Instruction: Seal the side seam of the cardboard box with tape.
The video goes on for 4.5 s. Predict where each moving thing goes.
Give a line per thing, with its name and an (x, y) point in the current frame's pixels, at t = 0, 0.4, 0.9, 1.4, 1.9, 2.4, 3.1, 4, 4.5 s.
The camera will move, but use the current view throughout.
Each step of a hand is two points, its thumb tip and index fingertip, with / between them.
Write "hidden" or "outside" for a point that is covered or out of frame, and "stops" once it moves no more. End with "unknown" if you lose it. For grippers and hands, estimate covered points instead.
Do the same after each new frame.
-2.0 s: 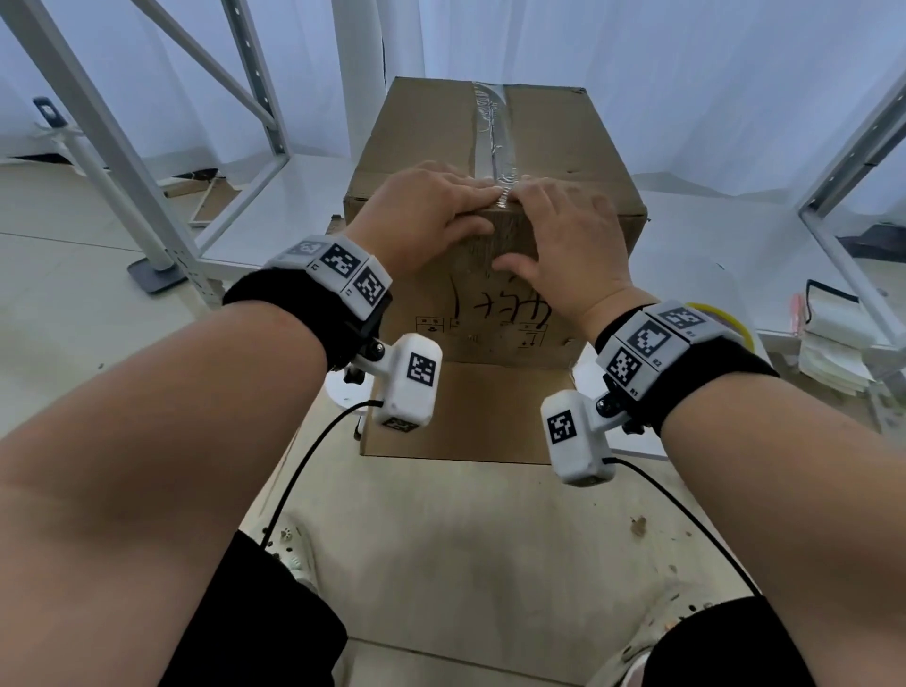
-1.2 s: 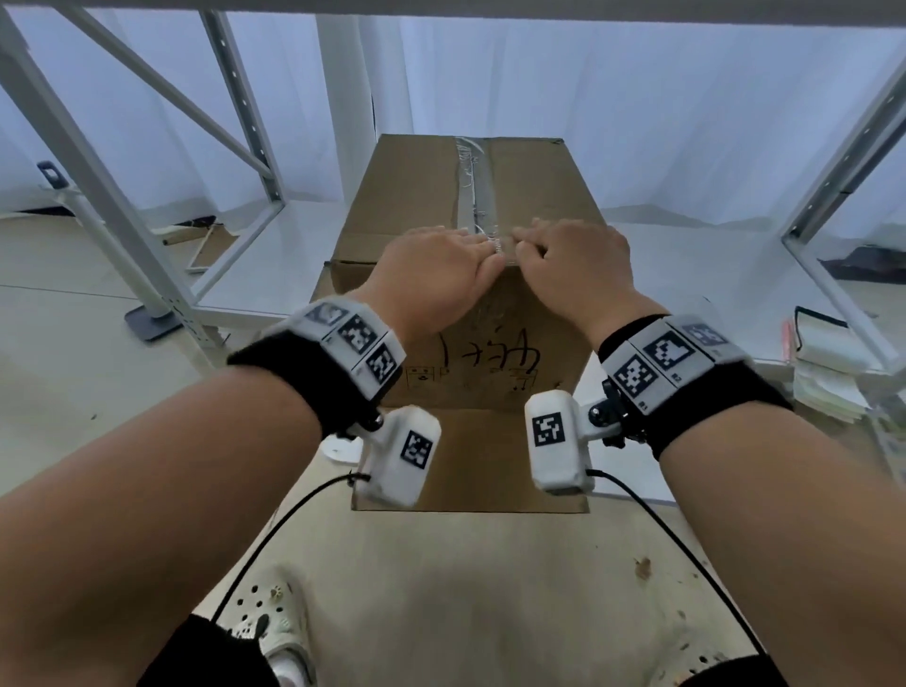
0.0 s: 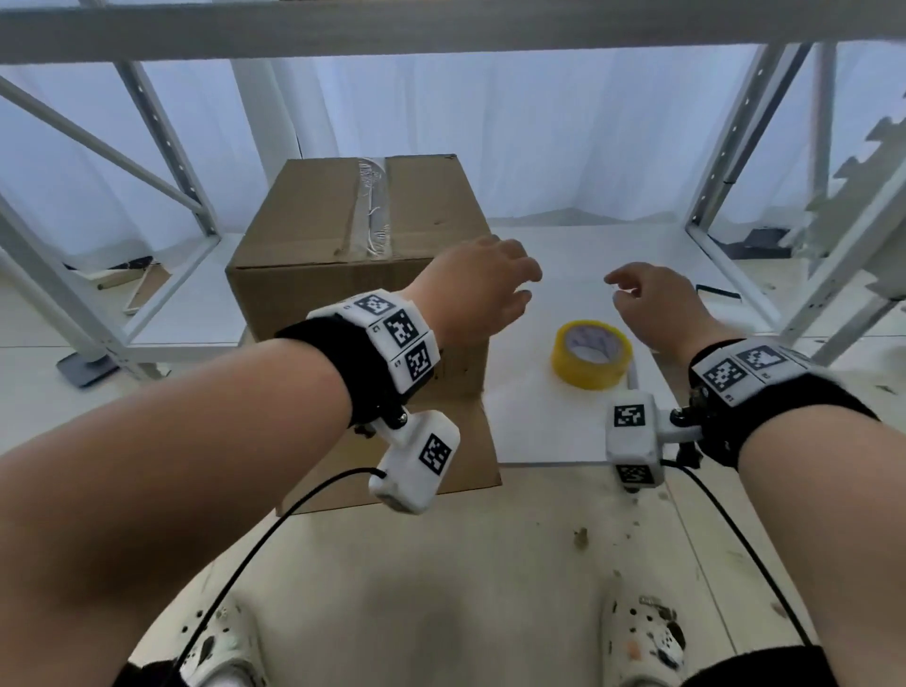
yellow tape roll: (592, 354) (592, 354) (591, 353) (544, 373) (464, 384) (423, 407) (419, 413) (447, 414) (419, 407)
left hand: (531, 286)/(539, 270) (571, 347)/(583, 327) (575, 380)/(584, 369) (567, 369)/(548, 363) (495, 362)/(475, 359) (421, 348)/(420, 348) (396, 341)/(398, 344) (411, 359)/(404, 364) (371, 337)/(366, 347)
right hand: (618, 296)/(603, 284) (666, 353)/(655, 343) (643, 391)/(642, 352) (587, 356)/(573, 353) (496, 343)/(502, 347) (431, 352)/(438, 350) (411, 360)/(417, 361) (405, 361)/(412, 366) (385, 357)/(394, 349)

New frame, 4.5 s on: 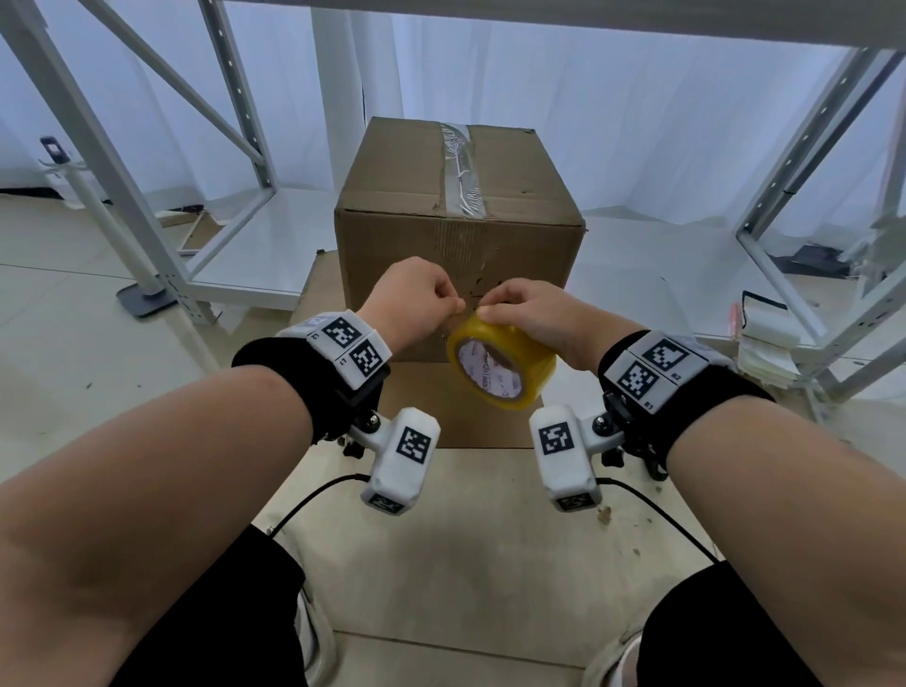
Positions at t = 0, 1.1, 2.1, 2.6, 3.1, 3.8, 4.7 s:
yellow tape roll: (500, 361) (501, 262) (454, 201) (493, 185) (498, 171) (460, 176) (440, 192)
left hand: (463, 291)/(456, 300) (370, 198)/(371, 222) (314, 137)/(314, 165) (309, 108)/(313, 138) (320, 116)/(322, 145) (293, 162)/(292, 184) (292, 177)/(291, 201)
right hand: (476, 311)/(479, 306) (436, 202)/(471, 217) (397, 136)/(417, 130) (401, 139)/(455, 128) (425, 150)/(448, 117) (389, 145)/(402, 142) (396, 149)/(412, 153)

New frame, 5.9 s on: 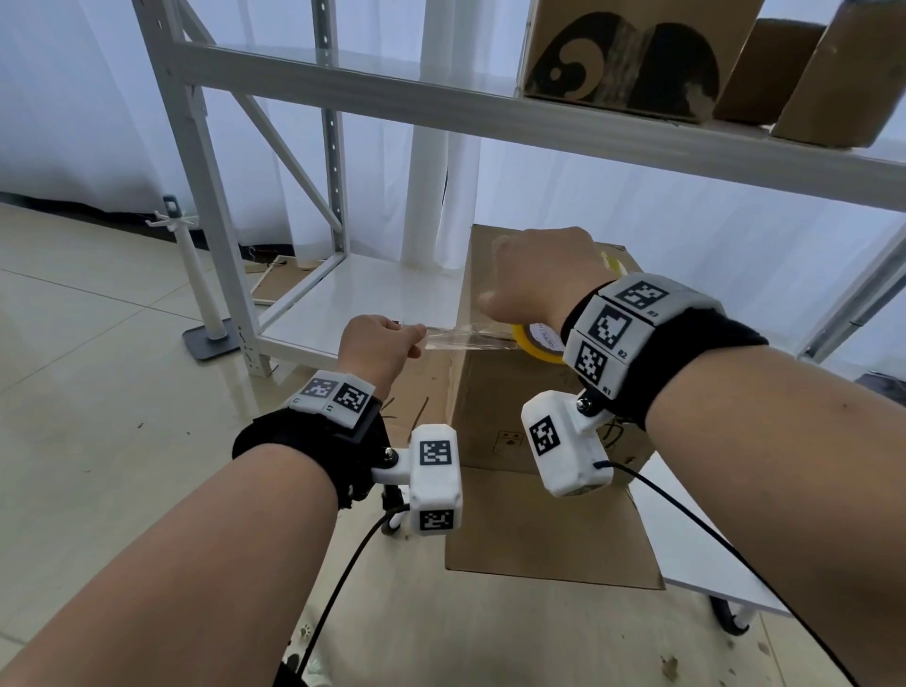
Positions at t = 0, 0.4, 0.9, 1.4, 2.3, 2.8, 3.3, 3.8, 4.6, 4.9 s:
left hand: (421, 320)/(415, 340) (430, 329)/(421, 346) (454, 350)/(448, 374) (466, 358)/(450, 393) (455, 388)/(492, 367) (471, 355)/(484, 313) (477, 390)/(478, 316) (482, 353)/(490, 313) (488, 343)/(487, 343) (482, 341)/(485, 331)
right hand: (496, 287)/(518, 283) (495, 290)/(524, 266) (506, 289)/(545, 260) (504, 294)/(537, 262) (507, 290)/(538, 262) (532, 271)/(545, 267) (530, 270)/(546, 265) (531, 270)/(549, 268) (529, 275)/(564, 256) (530, 279)/(565, 254)

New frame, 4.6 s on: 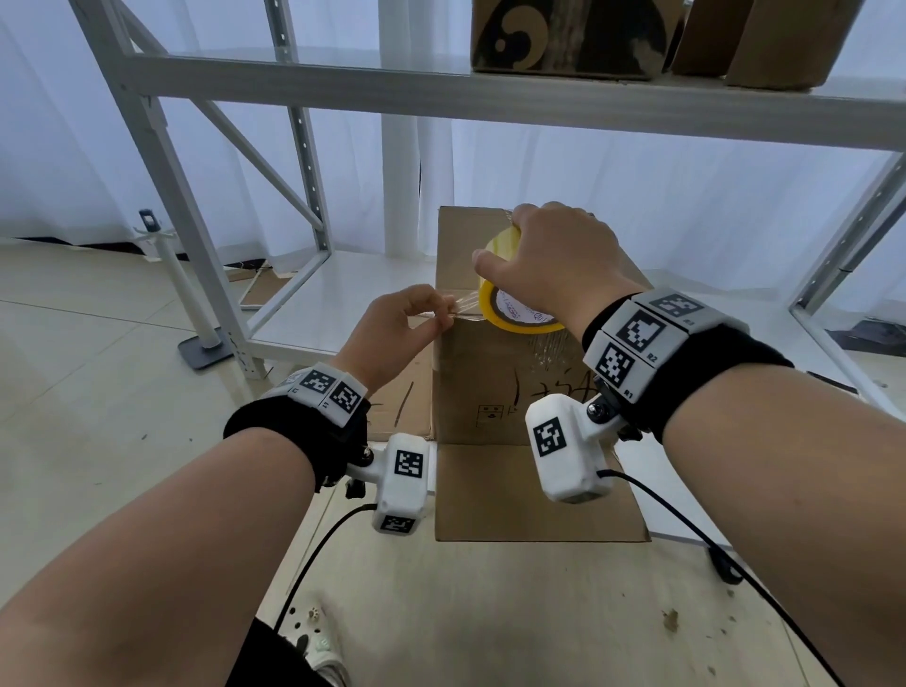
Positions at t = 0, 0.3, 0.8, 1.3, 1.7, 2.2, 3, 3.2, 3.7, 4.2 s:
yellow tape roll: (522, 286) (523, 286) (524, 284) (585, 292) (574, 292) (575, 297) (592, 272) (591, 270) (583, 278) (582, 282)
left hand: (448, 319)/(447, 319) (443, 318)/(447, 308) (445, 330)/(452, 298) (454, 323)/(457, 298) (493, 331)/(496, 293) (458, 327)/(453, 293) (479, 325)/(486, 289) (478, 326)/(484, 291) (482, 338)/(476, 291) (479, 337)/(475, 290)
right hand: (475, 248)/(513, 226) (476, 251)/(513, 224) (478, 241)/(513, 223) (527, 266)/(564, 252) (519, 265)/(555, 253) (522, 266)/(565, 261) (603, 270)/(612, 291) (599, 271)/(610, 312) (617, 276)/(652, 208) (560, 274)/(582, 235)

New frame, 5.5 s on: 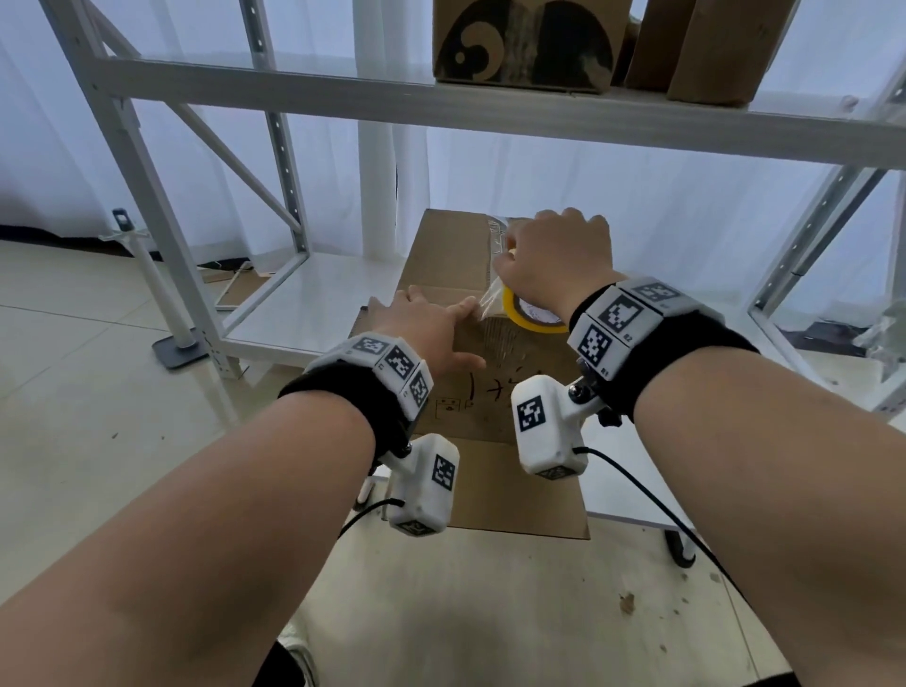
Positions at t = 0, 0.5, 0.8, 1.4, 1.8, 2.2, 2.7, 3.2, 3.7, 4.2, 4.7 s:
yellow tape roll: (542, 292) (541, 292) (550, 285) (586, 291) (577, 293) (576, 292) (583, 285) (626, 300) (615, 303) (612, 301) (619, 291)
left hand: (487, 360)/(475, 292) (449, 342)/(430, 286) (466, 338)/(467, 284) (460, 343)/(461, 284) (491, 351)/(499, 291) (450, 342)/(440, 282) (495, 338)/(496, 295) (499, 343)/(501, 293) (551, 344)/(539, 289) (453, 338)/(435, 281) (495, 317)/(506, 282)
right hand: (502, 244)/(515, 238) (500, 245)/(516, 241) (497, 248)/(528, 220) (531, 266)/(583, 244) (525, 275)/(569, 250) (519, 277)/(564, 237) (544, 253)/(577, 242) (571, 276)/(621, 265) (568, 275)/(608, 262) (558, 279)/(601, 263) (599, 286)/(599, 238)

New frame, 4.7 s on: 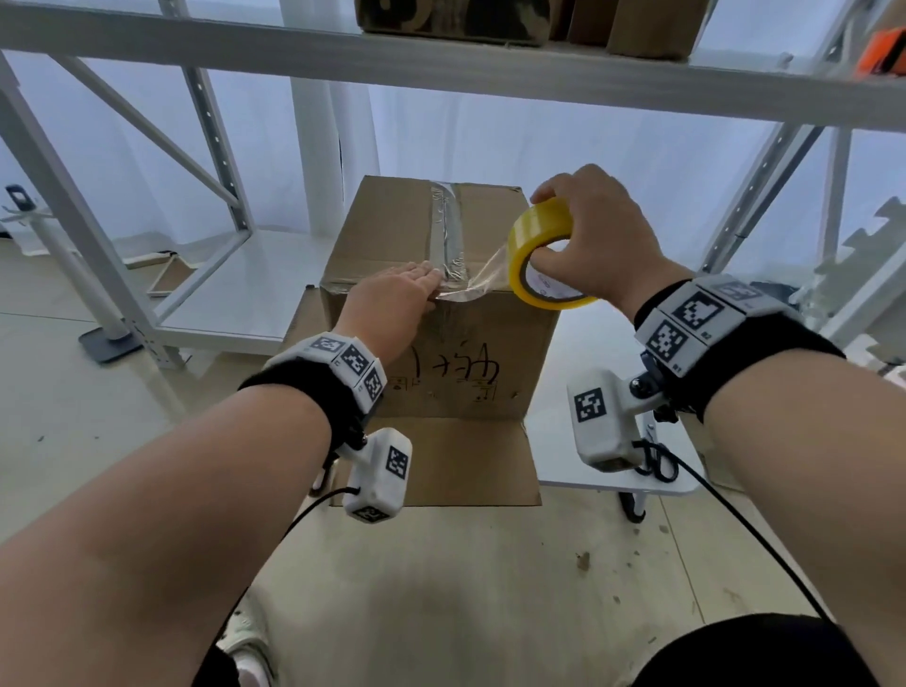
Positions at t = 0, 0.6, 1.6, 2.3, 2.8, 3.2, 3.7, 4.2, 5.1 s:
yellow tape roll: (555, 256) (523, 260) (590, 290) (588, 300) (599, 305) (581, 289) (604, 324) (600, 341) (590, 354)
large brown cardboard box with handwriting: (439, 309) (420, 309) stops
left hand: (433, 290)/(444, 252) (436, 314)/(438, 265) (449, 320)/(444, 267) (442, 322)/(446, 269) (506, 330)/(499, 268) (497, 333)/(490, 273) (493, 330)/(488, 275) (499, 332)/(500, 276) (527, 344)/(529, 278)
right hand: (533, 251)/(533, 200) (500, 189)/(527, 200) (545, 254)/(591, 258) (549, 264)/(589, 269) (555, 266)/(592, 273) (538, 243)/(579, 252) (561, 279)/(601, 285) (553, 294)/(601, 305) (527, 293)/(592, 327)

